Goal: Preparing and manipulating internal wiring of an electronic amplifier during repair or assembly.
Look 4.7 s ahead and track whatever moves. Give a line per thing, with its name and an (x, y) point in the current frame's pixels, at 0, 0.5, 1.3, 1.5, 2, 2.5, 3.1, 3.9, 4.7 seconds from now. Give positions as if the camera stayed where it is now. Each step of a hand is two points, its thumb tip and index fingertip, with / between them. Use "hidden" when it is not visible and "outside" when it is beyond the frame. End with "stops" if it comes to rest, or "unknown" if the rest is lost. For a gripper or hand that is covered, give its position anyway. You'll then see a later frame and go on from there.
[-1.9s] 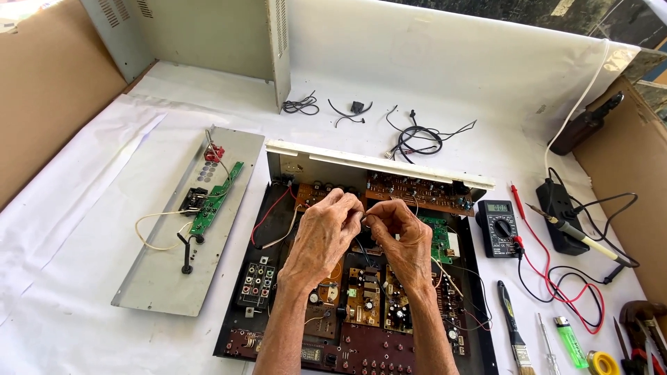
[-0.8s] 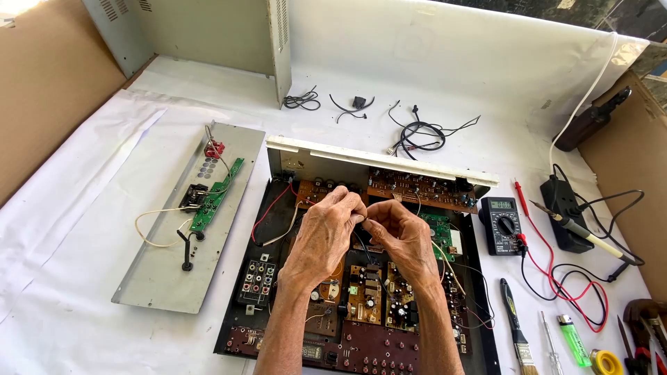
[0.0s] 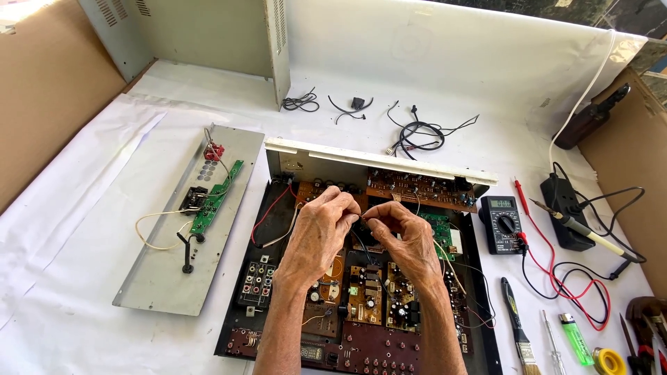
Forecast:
left hand: (356, 214)/(359, 219) (357, 214)/(359, 216) (352, 219)/(349, 216) (347, 218)/(343, 215) (343, 218)/(343, 217) (344, 212)/(344, 211) (353, 221)/(349, 213) (353, 219)/(358, 218) (355, 209)/(359, 217)

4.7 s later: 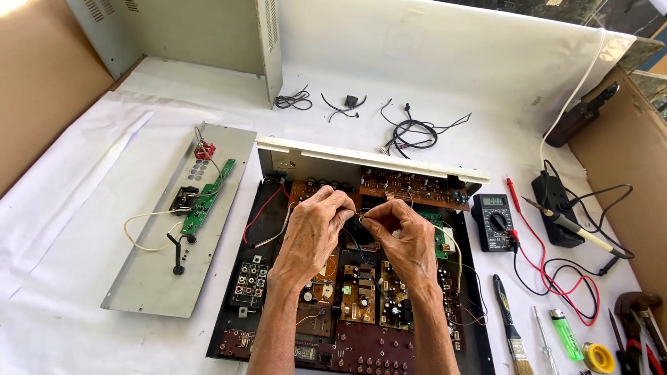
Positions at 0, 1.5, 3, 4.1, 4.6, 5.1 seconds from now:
left hand: (349, 208)/(353, 216) (355, 201)/(356, 210) (362, 198)/(365, 205) (359, 204)/(360, 206) (363, 205)/(365, 207) (363, 210)/(364, 211)
right hand: (364, 219)/(367, 218) (374, 213)/(378, 216) (366, 212)/(369, 213) (373, 209)/(375, 211) stops

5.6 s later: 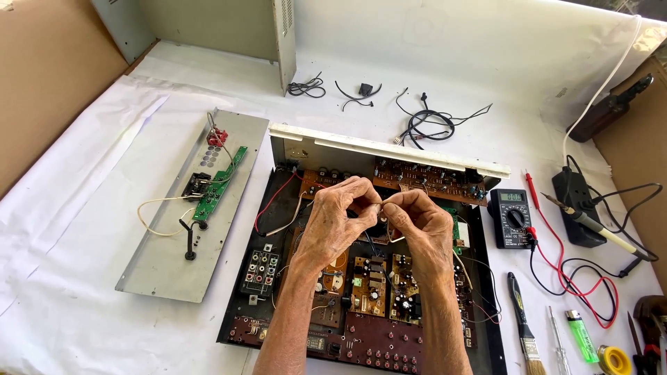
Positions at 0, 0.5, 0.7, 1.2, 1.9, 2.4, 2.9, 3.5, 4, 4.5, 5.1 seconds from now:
left hand: (376, 207)/(377, 212) (375, 197)/(376, 198) (377, 198)/(376, 200) (378, 198)/(377, 201) (380, 203)/(382, 201) (375, 212)/(377, 204) (363, 204)/(366, 205) (372, 204)/(376, 202) (365, 200)/(369, 199) (379, 206)/(385, 201) (377, 201)/(387, 200)

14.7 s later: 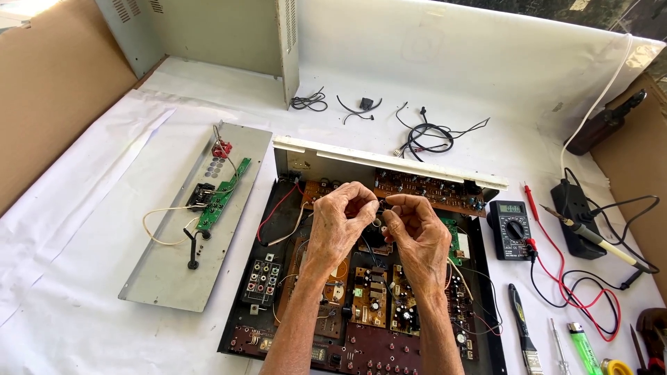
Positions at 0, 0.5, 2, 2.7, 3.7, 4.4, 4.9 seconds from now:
left hand: (377, 203)/(377, 208) (375, 207)/(377, 213) (387, 208)/(380, 211) (379, 217)/(383, 211) (377, 205)/(381, 204) (378, 206)/(380, 207) (383, 203)/(383, 206)

